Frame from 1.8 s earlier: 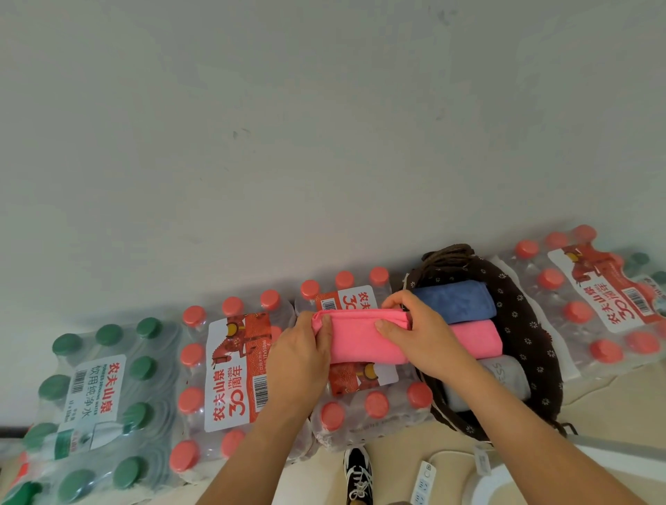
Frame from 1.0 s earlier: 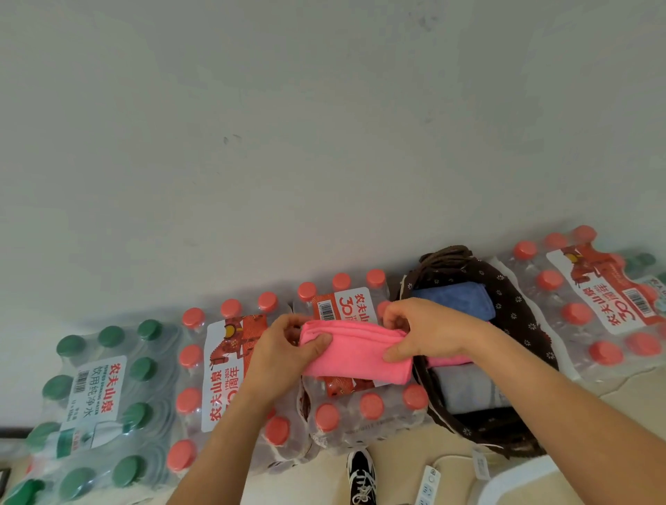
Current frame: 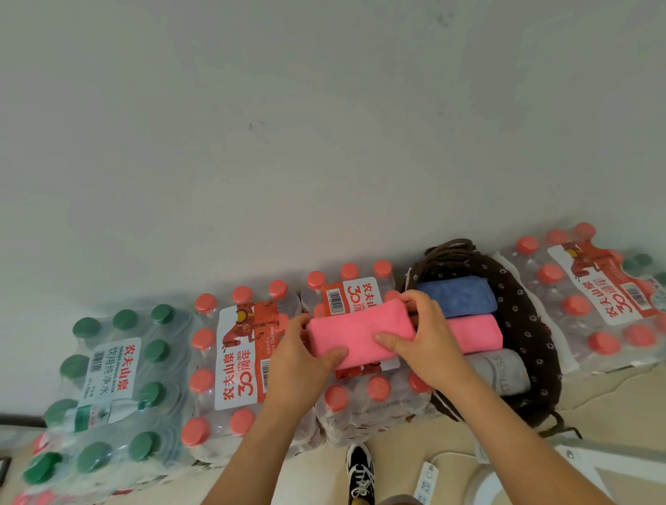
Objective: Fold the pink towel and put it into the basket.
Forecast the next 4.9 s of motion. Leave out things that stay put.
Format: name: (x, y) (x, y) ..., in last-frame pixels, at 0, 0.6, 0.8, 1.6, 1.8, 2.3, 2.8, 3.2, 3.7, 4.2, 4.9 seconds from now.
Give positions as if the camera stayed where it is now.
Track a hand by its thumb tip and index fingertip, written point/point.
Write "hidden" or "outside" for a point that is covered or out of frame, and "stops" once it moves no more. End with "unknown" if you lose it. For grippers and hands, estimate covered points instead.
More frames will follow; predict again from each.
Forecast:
pink towel: (360, 333) (362, 384) (380, 425) (490, 306) (485, 301) (480, 297) (485, 296) (481, 293) (482, 294) (492, 292) (476, 297)
left hand: (347, 348)/(320, 321) (331, 368)/(331, 371) (347, 388)/(358, 387) (444, 319)/(453, 285) (443, 311)/(450, 281) (472, 328)/(490, 305) (464, 321)/(485, 295) (451, 316)/(477, 293) (459, 323)/(483, 293) (456, 314)/(467, 290) (438, 301)/(440, 297)
right hand: (375, 337)/(393, 302) (389, 374)/(399, 347) (422, 398)/(410, 367) (503, 310)/(513, 300) (494, 310)/(500, 298) (492, 308)/(501, 299) (534, 381)/(538, 392) (547, 383)/(543, 380) (547, 379)/(544, 381) (550, 342)/(552, 340) (485, 300)/(475, 282)

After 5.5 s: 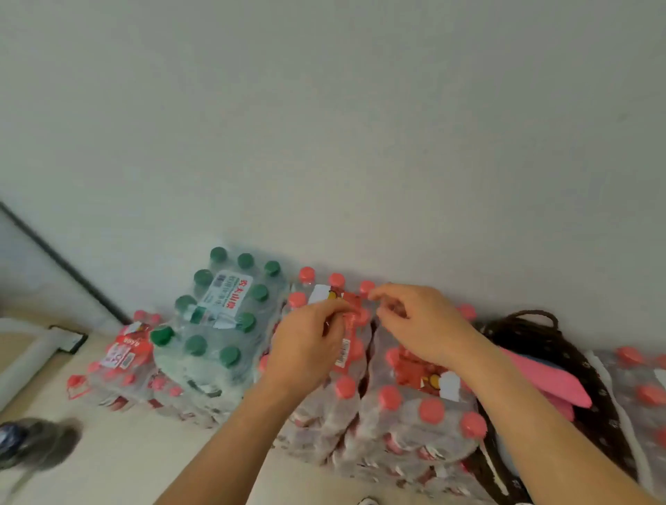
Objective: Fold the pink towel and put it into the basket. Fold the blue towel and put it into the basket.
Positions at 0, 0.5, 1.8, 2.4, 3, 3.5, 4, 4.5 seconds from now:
left hand: (340, 313)/(356, 309) outside unknown
right hand: (380, 308)/(363, 298) outside unknown

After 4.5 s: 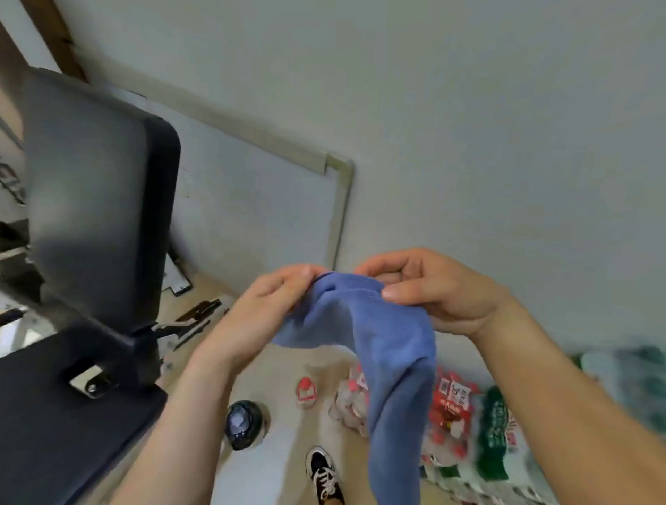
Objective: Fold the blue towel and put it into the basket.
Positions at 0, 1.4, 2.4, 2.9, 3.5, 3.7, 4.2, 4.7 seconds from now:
blue yoga fitness towel: (385, 349) outside outside outside outside outside outside outside
left hand: (317, 274)/(336, 287) outside outside outside outside outside outside (656, 393)/(652, 367)
right hand: (381, 303)/(349, 285) outside outside outside outside outside outside outside

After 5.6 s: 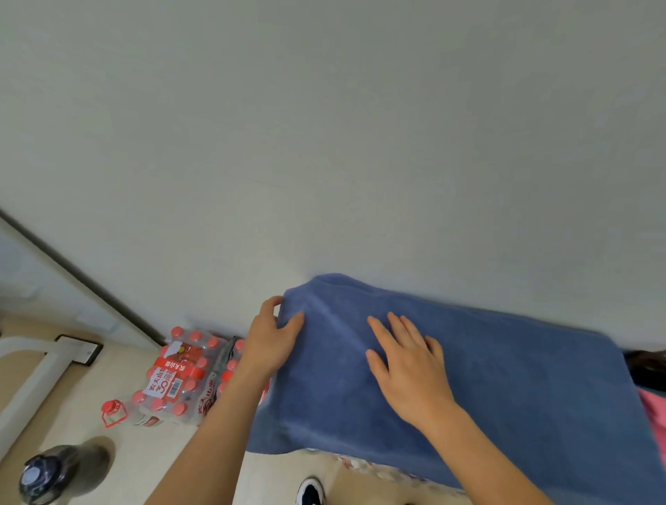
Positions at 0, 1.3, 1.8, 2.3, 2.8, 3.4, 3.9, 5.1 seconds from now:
blue yoga fitness towel: (458, 390) (486, 403) (526, 416) (523, 418) (514, 412) (422, 390) (365, 383) (455, 406)
left hand: (300, 315)/(285, 297) (620, 489)/(631, 476) outside outside outside (453, 454)/(460, 459) (262, 433)/(260, 407) (583, 476)/(578, 451)
right hand: (371, 347)/(374, 313) outside outside (660, 431)/outside (654, 356)/(633, 343) (481, 269)/(470, 268) (321, 271)/(309, 256) (538, 351)/(551, 361)

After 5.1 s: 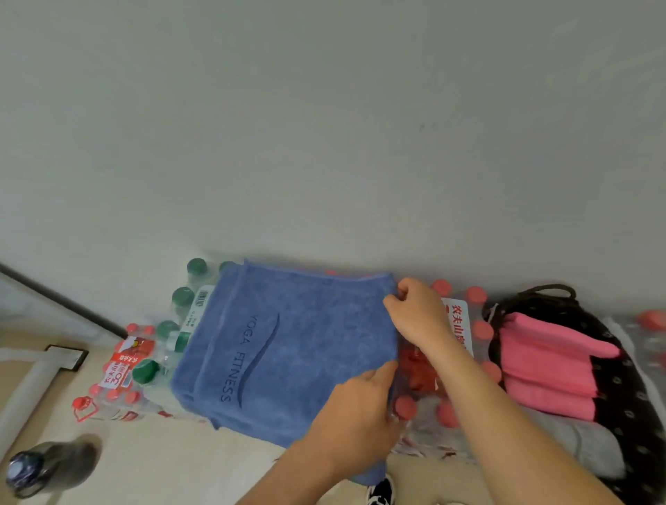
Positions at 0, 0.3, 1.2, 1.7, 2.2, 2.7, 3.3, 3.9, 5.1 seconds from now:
blue yoga fitness towel: (297, 354) (387, 370) (407, 369) (401, 364) (400, 369) (394, 377) (381, 375) (382, 384) (393, 372)
left hand: (393, 402)/(398, 382) (498, 435)/(520, 389) (342, 330)/(333, 332) (333, 329)/(325, 348) (329, 326)/(324, 339) (320, 391)/(329, 401) (284, 407)/(281, 439) (288, 409)/(279, 420) (309, 376)/(291, 376)
right hand: (395, 298)/(401, 305) (491, 316)/(499, 324) (345, 283)/(339, 280) (332, 273)/(331, 275) (321, 274)/(325, 284) (320, 278)/(321, 276) (313, 270)/(314, 272) (318, 279)/(298, 271) (331, 257)/(325, 265)

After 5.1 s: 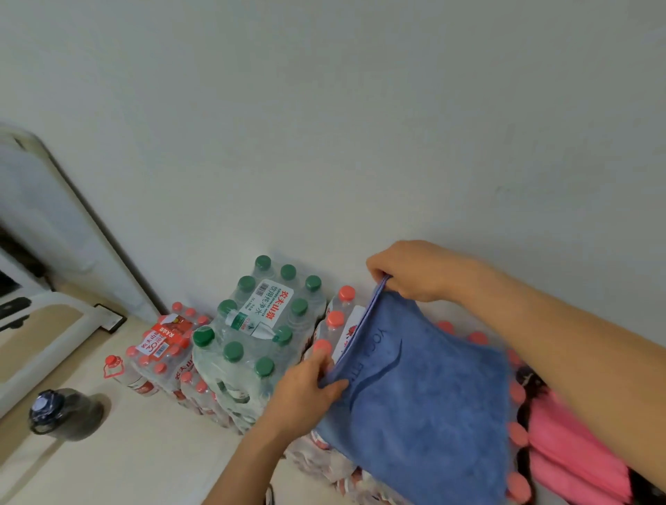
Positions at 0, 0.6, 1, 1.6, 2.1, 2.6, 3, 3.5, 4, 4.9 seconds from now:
blue yoga fitness towel: (421, 401) (342, 281) (314, 297) (308, 311) (297, 367) (303, 359) (316, 349) (323, 343) (323, 343) (318, 341)
left hand: (345, 380)/(329, 375) (226, 227)/(232, 228) (220, 231)/(216, 238) (212, 308)/(219, 306) (194, 374)/(196, 382) (221, 317)/(230, 318) (257, 281)/(259, 288) (272, 276)/(272, 284) (275, 274)/(272, 284) (282, 332)/(286, 302)
right hand: (391, 279)/(386, 284) (468, 162)/(476, 172) (431, 191)/(438, 199) (401, 362)/(408, 370) (364, 442)/(371, 452) (393, 397)/(392, 399) (408, 350)/(406, 353) (410, 330)/(405, 333) (408, 333)/(403, 337) (343, 365)/(373, 335)

